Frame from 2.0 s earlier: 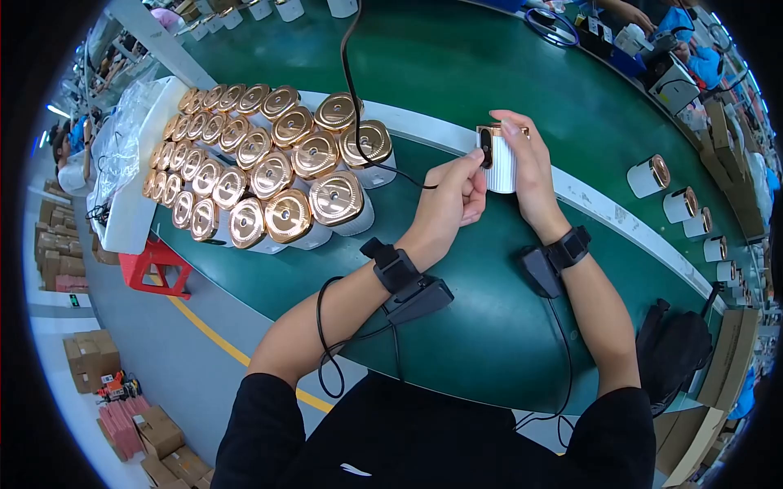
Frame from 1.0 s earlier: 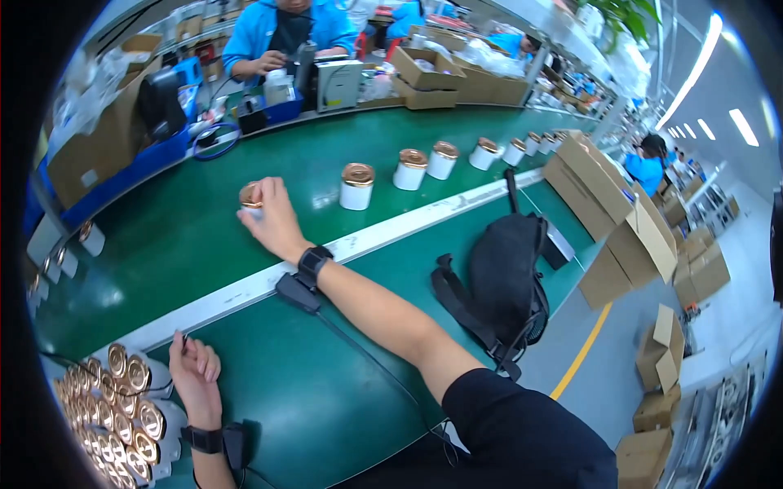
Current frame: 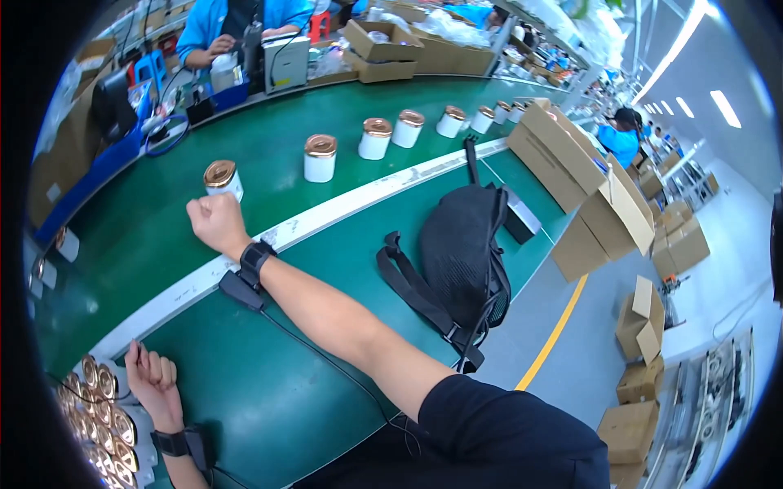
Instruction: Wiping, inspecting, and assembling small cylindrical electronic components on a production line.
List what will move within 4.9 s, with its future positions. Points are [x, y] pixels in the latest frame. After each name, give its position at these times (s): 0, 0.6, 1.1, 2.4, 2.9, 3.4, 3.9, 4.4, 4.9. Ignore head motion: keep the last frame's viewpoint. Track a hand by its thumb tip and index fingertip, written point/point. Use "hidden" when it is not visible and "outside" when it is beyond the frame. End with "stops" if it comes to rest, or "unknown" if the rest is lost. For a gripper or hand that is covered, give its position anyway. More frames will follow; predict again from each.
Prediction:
white canister with gold lid: [66, 243] [66, 243] [66, 243] [66, 243] [66, 243] [66, 243] [112, 199] [147, 305] [157, 321]
black cable with plug: [80, 395] [83, 403] [74, 397] hidden [73, 358] [74, 363] [115, 324] [116, 322] [83, 361]
left hand: [130, 342]/[144, 366] [127, 346]/[138, 368] [129, 346]/[140, 372] [147, 348]/[159, 377] [141, 345]/[152, 373] [142, 346]/[153, 377] [147, 343]/[159, 361] [148, 344]/[166, 359] [149, 342]/[166, 363]
right hand: [194, 201]/[207, 221] [187, 205]/[204, 225] [179, 218]/[199, 234] [193, 213]/[214, 226] [191, 204]/[215, 217] [187, 220]/[212, 224] [102, 201]/[113, 176] [134, 276]/[128, 281] [142, 308]/[140, 287]

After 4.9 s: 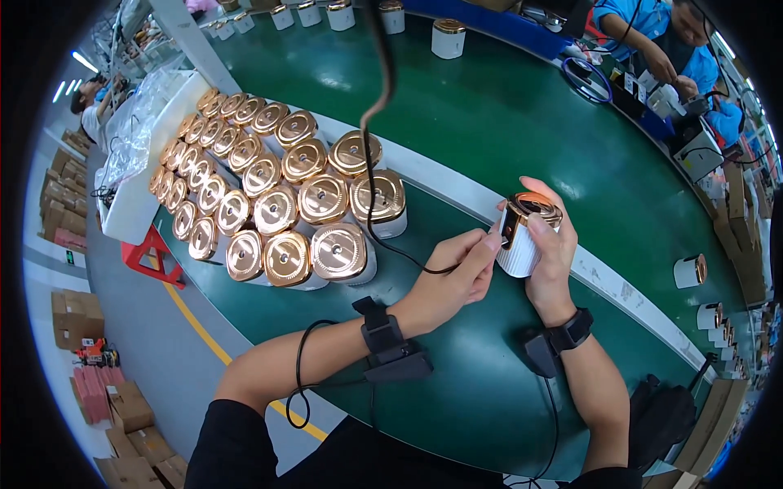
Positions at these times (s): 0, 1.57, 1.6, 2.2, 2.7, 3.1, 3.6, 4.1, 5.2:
white canister with gold lid: [526, 235] [655, 166] [664, 169] [660, 229] stops
white canister with gold lid: [448, 39] [448, 39] [448, 39] [506, 42] [546, 205] [547, 227] [524, 236] [510, 247] [649, 238]
white canister with gold lid: [391, 17] [391, 17] [391, 17] [391, 17] [391, 17] [391, 17] hidden hidden [497, 110]
black cable with plug: [366, 128] [341, 110] [353, 117] [448, 246] [402, 124] [332, 156] [380, 160] [392, 166] [493, 150]
left hand: [497, 237]/[483, 268] [478, 229]/[475, 265] [479, 230]/[476, 266] [490, 239]/[489, 271] [500, 240]/[494, 277] [501, 250]/[493, 282] [503, 240]/[485, 276] [502, 233]/[479, 264] [478, 223]/[471, 260]
right hand: [539, 215]/[526, 179] [611, 172]/[626, 164] [631, 167]/[645, 165] [491, 46]/[512, 46] [583, 191]/[546, 175] [555, 213]/[528, 190] [551, 212]/[529, 193] [544, 197]/[522, 191] [553, 115]/[522, 108]

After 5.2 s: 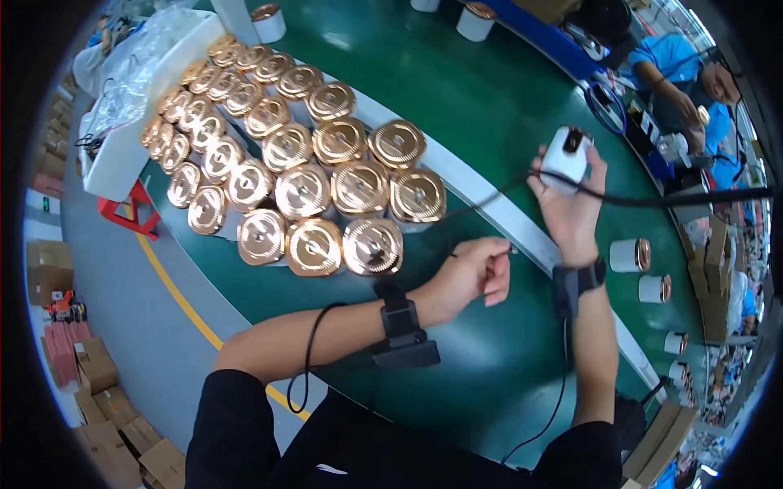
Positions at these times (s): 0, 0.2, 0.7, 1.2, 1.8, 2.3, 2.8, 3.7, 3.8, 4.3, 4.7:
white canister with gold lid: [566, 159] [564, 244] [559, 262] [538, 266] [612, 213] [649, 277] stops
white canister with gold lid: [476, 21] [476, 21] [476, 21] [476, 21] [476, 21] [526, 55] [542, 243] [535, 260] [538, 263] [608, 219] [630, 243]
white canister with gold lid: [425, 5] [425, 5] [425, 5] [425, 5] [425, 5] [425, 5] [425, 5] [425, 5] [425, 5] [425, 5] [523, 43]
black cable with plug: [532, 175] [512, 136] [477, 141] [459, 165] [539, 154] [542, 188] [530, 150] [480, 146] [482, 146] [560, 172] [533, 200]
right hand: [588, 154]/[559, 135] [576, 226]/[562, 193] [536, 259]/[565, 213] [544, 247]/[554, 212] [610, 205]/[629, 206] [539, 51]/[544, 56] [528, 234]/[545, 194] [529, 244]/[540, 210] [533, 245]/[544, 210] [604, 213]/[623, 207] [515, 37]/[544, 46]

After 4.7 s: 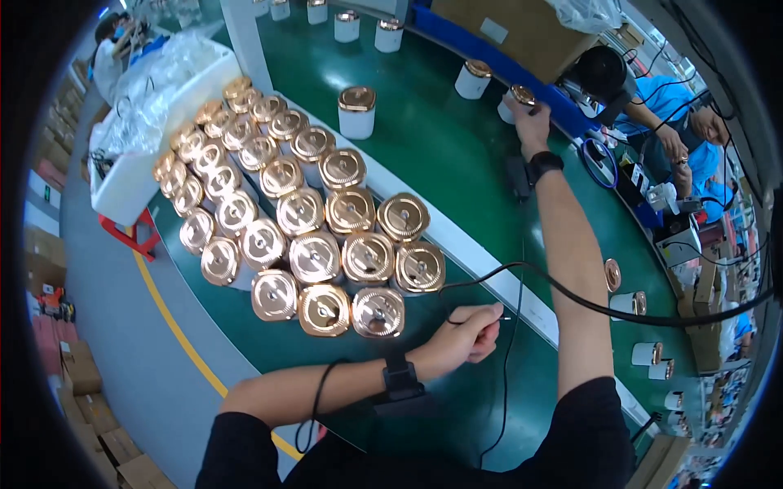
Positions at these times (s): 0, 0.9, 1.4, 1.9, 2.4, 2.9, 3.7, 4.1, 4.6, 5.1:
white canister with gold lid: [516, 104] [531, 313] [523, 314] [520, 315] [523, 314] [521, 319] [591, 304] stops
white canister with gold lid: [356, 111] [356, 111] [356, 111] [356, 111] [356, 111] [356, 111] [450, 175] [537, 319] [536, 329] [529, 329]
black cable with plug: [520, 264] [485, 208] [488, 192] [513, 200] [548, 215] [535, 201] [522, 206] [494, 223] [464, 205] [467, 214]
left hand: [498, 307]/[481, 337] [496, 307]/[478, 330] [496, 297]/[473, 321] [498, 292]/[490, 322] [503, 294]/[502, 320] [504, 288]/[498, 320] [501, 298]/[485, 327] [499, 303]/[490, 334] [505, 311]/[481, 340] [503, 308]/[484, 341]
right hand: [508, 95]/[535, 102] [517, 303]/[540, 267] [518, 295]/[536, 266] [508, 299]/[547, 274] [512, 297]/[546, 272] [505, 303]/[541, 277] [457, 185]/[470, 153] [565, 295]/[543, 261] [532, 314]/[547, 272] [526, 310]/[539, 276]

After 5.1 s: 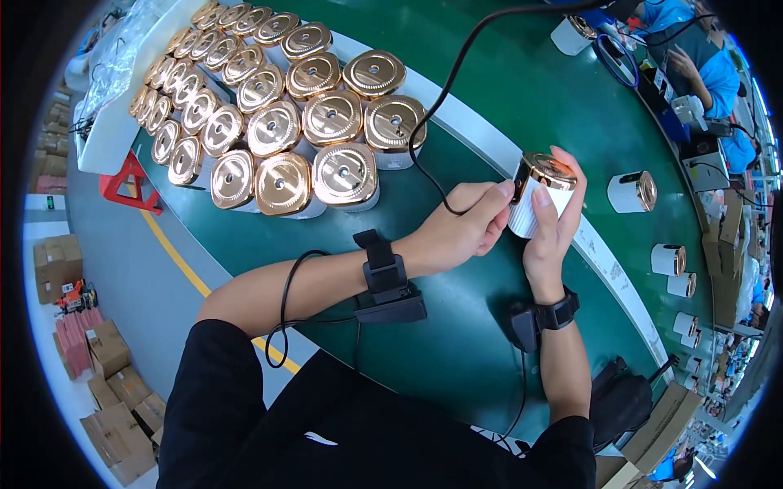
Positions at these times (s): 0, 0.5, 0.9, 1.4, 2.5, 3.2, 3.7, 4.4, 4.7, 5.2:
white canister with gold lid: [540, 196] [542, 199] [542, 198] [545, 187] [648, 226] stops
white canister with gold lid: [573, 34] [573, 34] [573, 34] [573, 34] [573, 34] [538, 169] [534, 178] [533, 187] stops
black cable with plug: [455, 71] [457, 67] [500, 56] [529, 81] [492, 79] [474, 58] [466, 67] [444, 85] [434, 77] [437, 83]
left hand: [510, 185]/[489, 227] [513, 177]/[492, 217] [509, 184]/[487, 216] [513, 185]/[491, 213] [499, 171]/[482, 211] [500, 168]/[484, 204] [502, 179]/[486, 212] [504, 171]/[490, 212] [509, 169]/[492, 217] [506, 171]/[491, 219]
right hand: [540, 189]/[555, 154] [532, 180]/[554, 152] [526, 200]/[563, 159] [527, 198]/[566, 155] [585, 93]/[632, 93] [563, 168]/[549, 134] [525, 181]/[554, 146] [524, 174]/[555, 148] [533, 179]/[551, 151] [548, 192]/[569, 154]

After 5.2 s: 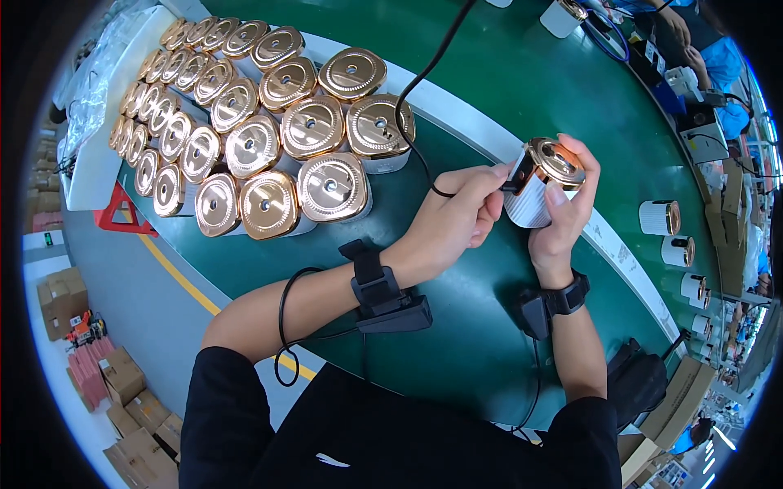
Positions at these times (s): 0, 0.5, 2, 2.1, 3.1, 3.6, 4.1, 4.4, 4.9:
white canister with gold lid: [541, 183] [546, 188] [539, 198] [538, 201] [565, 210] [679, 264] [623, 280] [548, 289] [569, 315]
black cable with plug: [418, 76] [400, 92] [391, 129] [395, 130] [388, 47] outside [588, 220] [588, 220] [614, 241]
left hand: [502, 164]/[490, 217] [515, 203]/[484, 233] [512, 187]/[476, 223] [512, 188]/[476, 223] [517, 197]/[501, 235] [538, 108]/[507, 186] [566, 40]/[560, 91] [588, 219]/[604, 202] [616, 234]/[624, 232]
right hand: [549, 183]/[568, 139] [584, 186]/[546, 134] [575, 154]/[537, 160] [574, 155]/[537, 162] [564, 180]/[553, 149] [624, 169]/[611, 147] [557, 187]/[568, 149] [472, 239]/[469, 205] [509, 247]/[503, 216]

